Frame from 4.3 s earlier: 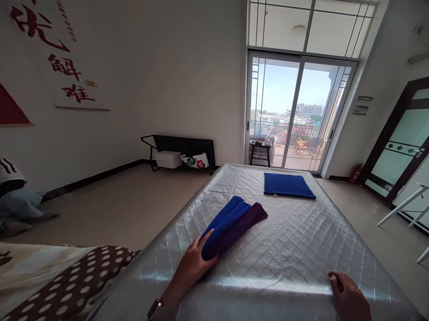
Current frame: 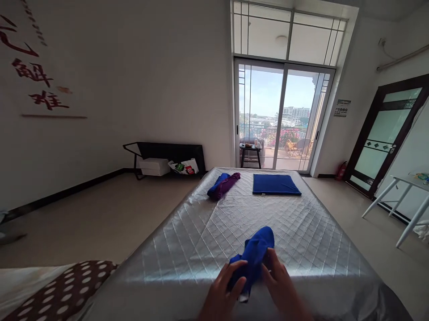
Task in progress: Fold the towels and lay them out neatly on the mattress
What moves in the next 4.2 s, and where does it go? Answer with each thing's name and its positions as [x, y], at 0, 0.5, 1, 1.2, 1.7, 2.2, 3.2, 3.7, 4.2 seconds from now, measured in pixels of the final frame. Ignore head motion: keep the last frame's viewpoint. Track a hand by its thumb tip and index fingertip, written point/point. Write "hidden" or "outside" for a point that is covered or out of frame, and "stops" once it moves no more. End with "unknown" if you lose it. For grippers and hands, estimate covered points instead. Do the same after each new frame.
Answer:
blue towel: [252, 259] [249, 262] [249, 260] [250, 263] [257, 262] [259, 262] [222, 263] [224, 252] [250, 220]
left hand: [247, 279]/[245, 262] [240, 276]/[236, 268] [240, 278]/[235, 274] [238, 285]/[234, 268] [242, 280]/[243, 273] [259, 298]/[258, 275] [137, 215]/[138, 214] unknown
right hand: [256, 263]/[255, 254] [247, 287]/[247, 255] [244, 296]/[246, 260] [243, 296]/[245, 262] [251, 278]/[252, 260] [258, 263]/[258, 256] [293, 276]/[294, 269] [348, 257]/[344, 254] unknown

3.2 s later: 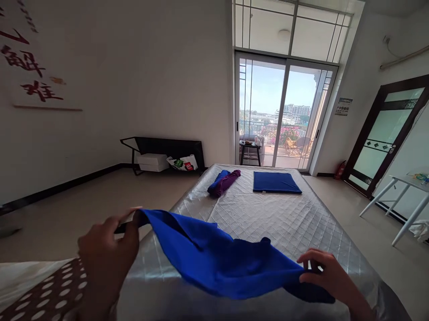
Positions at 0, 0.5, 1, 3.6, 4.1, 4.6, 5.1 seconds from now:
blue towel: [225, 260] [226, 249] [251, 218] [255, 234] [256, 233] [260, 234] [254, 234]
right hand: [296, 274]/[297, 267] [351, 257]/[347, 253] unknown

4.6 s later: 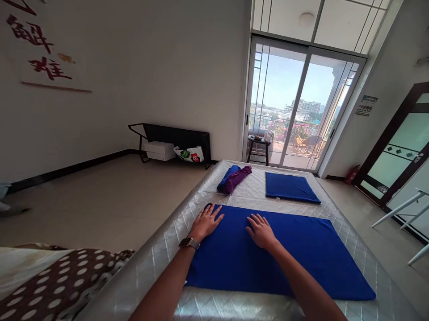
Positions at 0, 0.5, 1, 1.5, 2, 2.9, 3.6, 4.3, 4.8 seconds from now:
blue towel: [273, 250] [267, 248] [266, 247] [273, 247] [265, 247] [270, 247] [263, 245] [267, 244] [276, 244]
left hand: [220, 215]/[219, 206] [221, 214]/[217, 205] [214, 213]/[210, 204] [213, 214]/[213, 204] [214, 215]/[212, 205] [212, 215]/[209, 205] [209, 214]/[207, 204] [207, 253]/[206, 233] [208, 252]/[206, 232]
right hand: [245, 226]/[243, 218] [317, 224]/[317, 217] [317, 223]/[316, 216] [230, 221]/[233, 210] [299, 220]/[301, 212] [248, 223]/[250, 212] [321, 226]/[326, 219] [321, 224]/[323, 216] [227, 251]/[236, 232]

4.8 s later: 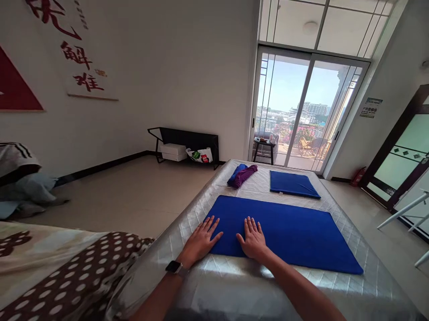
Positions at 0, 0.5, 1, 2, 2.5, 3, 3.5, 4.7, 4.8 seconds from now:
blue towel: [278, 230] [271, 229] [269, 230] [273, 229] [275, 230] [270, 230] [270, 235] [271, 231] [271, 231]
right hand: [236, 232]/[244, 218] [328, 243]/[334, 234] [330, 246]/[336, 237] [252, 215]/[256, 205] [282, 212]/[285, 205] [317, 215]/[321, 210] [330, 216]/[333, 211] [323, 219]/[327, 213] [323, 219]/[327, 213]

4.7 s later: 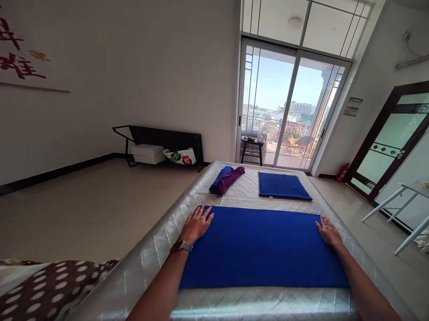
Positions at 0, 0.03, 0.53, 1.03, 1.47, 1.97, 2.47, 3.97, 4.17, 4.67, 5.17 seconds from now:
blue towel: [261, 245] [261, 245] [261, 245] [261, 245] [261, 245] [258, 243] [256, 245] [220, 247] [222, 246] [222, 246] [240, 229]
left hand: [210, 215]/[209, 207] [210, 215]/[209, 207] [211, 215]/[209, 205] [213, 214]/[209, 206] [293, 251]/[288, 243] [352, 283]/[341, 273] [360, 288]/[351, 285] [169, 268]/[170, 277] [167, 274]/[163, 274] [164, 272]/[167, 271] [186, 221]/[185, 212]
right hand: [315, 222]/[319, 215] [316, 221]/[320, 215] [316, 221]/[320, 214] [315, 220]/[319, 214] [314, 220]/[318, 214] [313, 220]/[317, 214] [318, 212]/[317, 214] [206, 194]/[198, 194] [201, 207]/[197, 207] [212, 196]/[210, 195] [292, 177]/[288, 176]

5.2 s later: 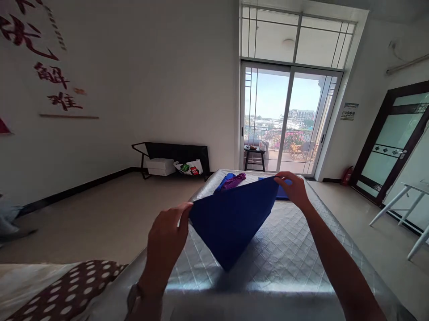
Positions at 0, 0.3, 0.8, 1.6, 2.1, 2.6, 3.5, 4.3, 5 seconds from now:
blue towel: [233, 218] [267, 222] [310, 251] [265, 252] [265, 246] [275, 258] [281, 276] [284, 164] [279, 187]
left hand: [192, 209]/[192, 205] [211, 203]/[212, 199] [270, 274]/[278, 272] [216, 280]/[221, 272] [218, 265]/[222, 263] [218, 229]/[218, 224] [200, 247]/[194, 246] [261, 164]/[261, 163] [260, 197]/[263, 199]
right hand: [275, 176]/[274, 176] [310, 174]/[309, 174] [322, 175]/[324, 175] [310, 292]/[305, 289] [317, 275]/[310, 270] [346, 242]/[342, 238] [402, 275]/[401, 262] [311, 163]/[310, 162] [306, 200]/[302, 199]

